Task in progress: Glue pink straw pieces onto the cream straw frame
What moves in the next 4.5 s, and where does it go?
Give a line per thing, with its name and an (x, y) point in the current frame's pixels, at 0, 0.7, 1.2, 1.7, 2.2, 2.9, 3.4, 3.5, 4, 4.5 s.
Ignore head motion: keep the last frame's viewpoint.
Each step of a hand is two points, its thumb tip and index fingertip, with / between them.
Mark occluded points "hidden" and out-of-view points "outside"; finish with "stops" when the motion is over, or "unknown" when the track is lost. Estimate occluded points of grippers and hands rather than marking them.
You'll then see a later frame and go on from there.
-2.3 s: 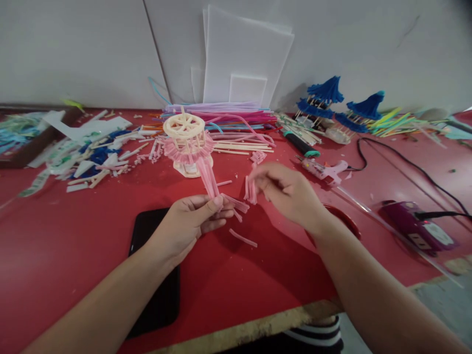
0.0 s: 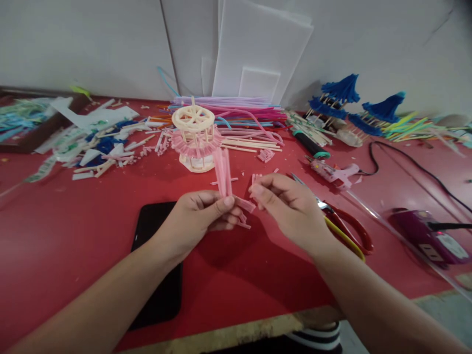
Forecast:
bundle of pink straw pieces: (223, 179) (254, 197) (256, 195) (257, 192) (260, 189) (207, 170) (223, 180) (225, 182) (227, 183) (231, 184)
left hand: (244, 202)/(239, 209) (258, 231)/(255, 224) (251, 229)/(247, 227) (252, 225)/(237, 218) (251, 219)/(242, 198) (230, 188)/(220, 189) (243, 205)/(235, 205) (244, 205)/(236, 205) (245, 206)/(237, 205) (249, 211)/(236, 205)
right hand: (246, 192)/(244, 199) (255, 191)/(248, 199) (249, 202)/(245, 207) (248, 197)/(244, 207) (238, 201)/(244, 212) (236, 218)/(239, 221) (242, 196)/(247, 203) (240, 198)/(244, 189) (239, 206)/(247, 200) (244, 212)/(247, 207)

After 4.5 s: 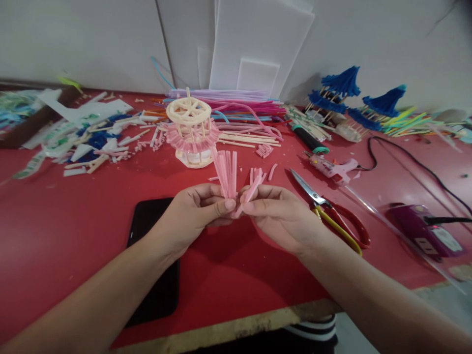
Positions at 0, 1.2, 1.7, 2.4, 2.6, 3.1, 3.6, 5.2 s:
bundle of pink straw pieces: (228, 179) (242, 197) (246, 190) (223, 199) (223, 191) (221, 188) (215, 190) (242, 231)
scissors with yellow and red handles: (328, 210) (328, 210) (328, 210) (328, 210) (328, 210) (328, 210) (328, 210) (349, 259)
left hand: (246, 207)/(233, 201) (250, 231)/(236, 233) (244, 203)/(240, 193) (236, 204)/(234, 214) (235, 198)/(232, 199) (238, 197)/(221, 187) (225, 190)/(202, 186) (251, 232)/(262, 206)
right hand: (241, 208)/(245, 202) (240, 215)/(231, 219) (233, 199)/(238, 218) (220, 220)/(230, 235) (221, 212)/(225, 233) (218, 207)/(226, 224) (219, 232)/(220, 233) (330, 273)/(342, 269)

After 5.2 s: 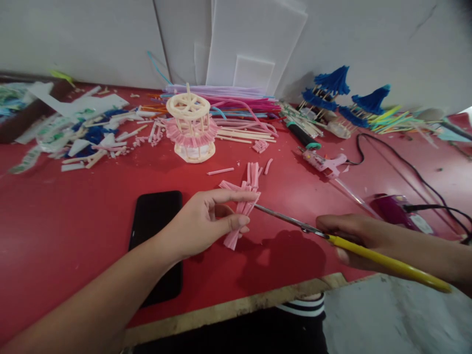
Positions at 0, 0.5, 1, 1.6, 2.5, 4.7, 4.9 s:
cream straw frame with pink fringe: (191, 126) (191, 126) (191, 126) (191, 126) (191, 126) hidden (175, 135)
bundle of pink straw pieces: (241, 218) (244, 228) (245, 234) (245, 237) (220, 182) hidden hidden
scissors with yellow and red handles: (336, 239) (327, 244) (323, 248) (318, 249) (331, 212) (292, 188) (292, 188)
left hand: (249, 221)/(259, 197) (255, 233)/(262, 215) (256, 242)/(264, 220) (256, 246)/(264, 222) (218, 160)/(216, 146) unknown
right hand: (320, 254)/(331, 252) (312, 263)/(325, 256) (306, 266)/(321, 267) (297, 263)/(329, 262) (332, 221)/(335, 219) (234, 162)/(226, 152) (236, 163)/(234, 142)

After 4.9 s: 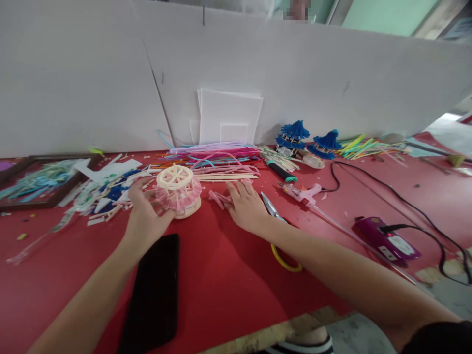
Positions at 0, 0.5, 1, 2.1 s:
cream straw frame with pink fringe: (178, 191) (218, 225) (219, 224) (224, 229)
scissors with yellow and red handles: (277, 220) (281, 230) (286, 221) (283, 216)
pink hot glue gun: (302, 193) (302, 193) (302, 193) (319, 158)
left hand: (177, 207)/(154, 182) (205, 243)/(189, 208) (219, 250)/(194, 202) (222, 238)/(211, 205)
right hand: (229, 203)/(226, 185) (290, 248)/(284, 236) (302, 241)/(294, 231) (299, 173)/(293, 168)

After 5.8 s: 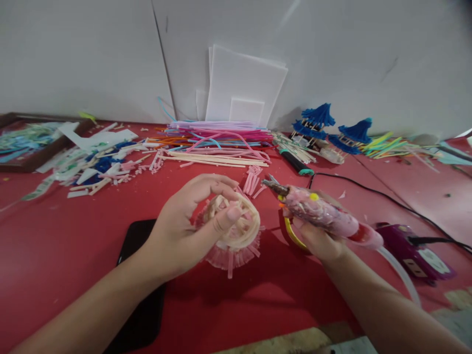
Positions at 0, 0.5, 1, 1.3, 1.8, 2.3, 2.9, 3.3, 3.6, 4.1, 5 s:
cream straw frame with pink fringe: (232, 230) (232, 233) (229, 233) (231, 229) (236, 246) (236, 278) (232, 280) (232, 228) (221, 210) (219, 208) (215, 205)
pink hot glue gun: hidden hidden (315, 232) (303, 238) (304, 238) (304, 239) (304, 239) (315, 241) (302, 236) (300, 231) (299, 228)
left hand: (241, 207)/(239, 206) (232, 203)/(232, 196) (220, 207)/(232, 190) (249, 282)/(229, 188) (240, 253)/(232, 183) (230, 277)/(246, 195) (225, 272)/(248, 200) (237, 250)/(227, 181) (232, 230)/(216, 177) (230, 232)/(213, 174) (226, 231)/(209, 171)

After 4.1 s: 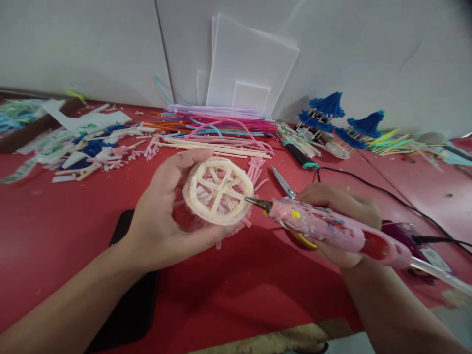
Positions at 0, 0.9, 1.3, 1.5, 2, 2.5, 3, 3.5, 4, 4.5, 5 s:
cream straw frame with pink fringe: (218, 199) (214, 194) (207, 189) (208, 189) (194, 178) (197, 186) (217, 216) stops
scissors with yellow and red handles: (292, 196) (292, 196) (292, 196) (292, 196) (292, 196) (314, 183) (330, 179) (338, 188) stops
pink hot glue gun: hidden hidden hidden hidden hidden (333, 165) (335, 192) stops
single short pink straw piece: (261, 184) (261, 184) (261, 184) (261, 184) (261, 184) (261, 184) (261, 184) (261, 184) (261, 184) (269, 194) hidden
left hand: (230, 224)/(213, 160) (225, 224)/(208, 155) (223, 216)/(201, 143) (221, 209)/(202, 146) (200, 184)/(179, 136) (205, 191)/(186, 139) (221, 235)/(213, 170) (198, 302)/(189, 169) (186, 220)/(176, 162) (225, 280)/(202, 225) (216, 264)/(214, 280)

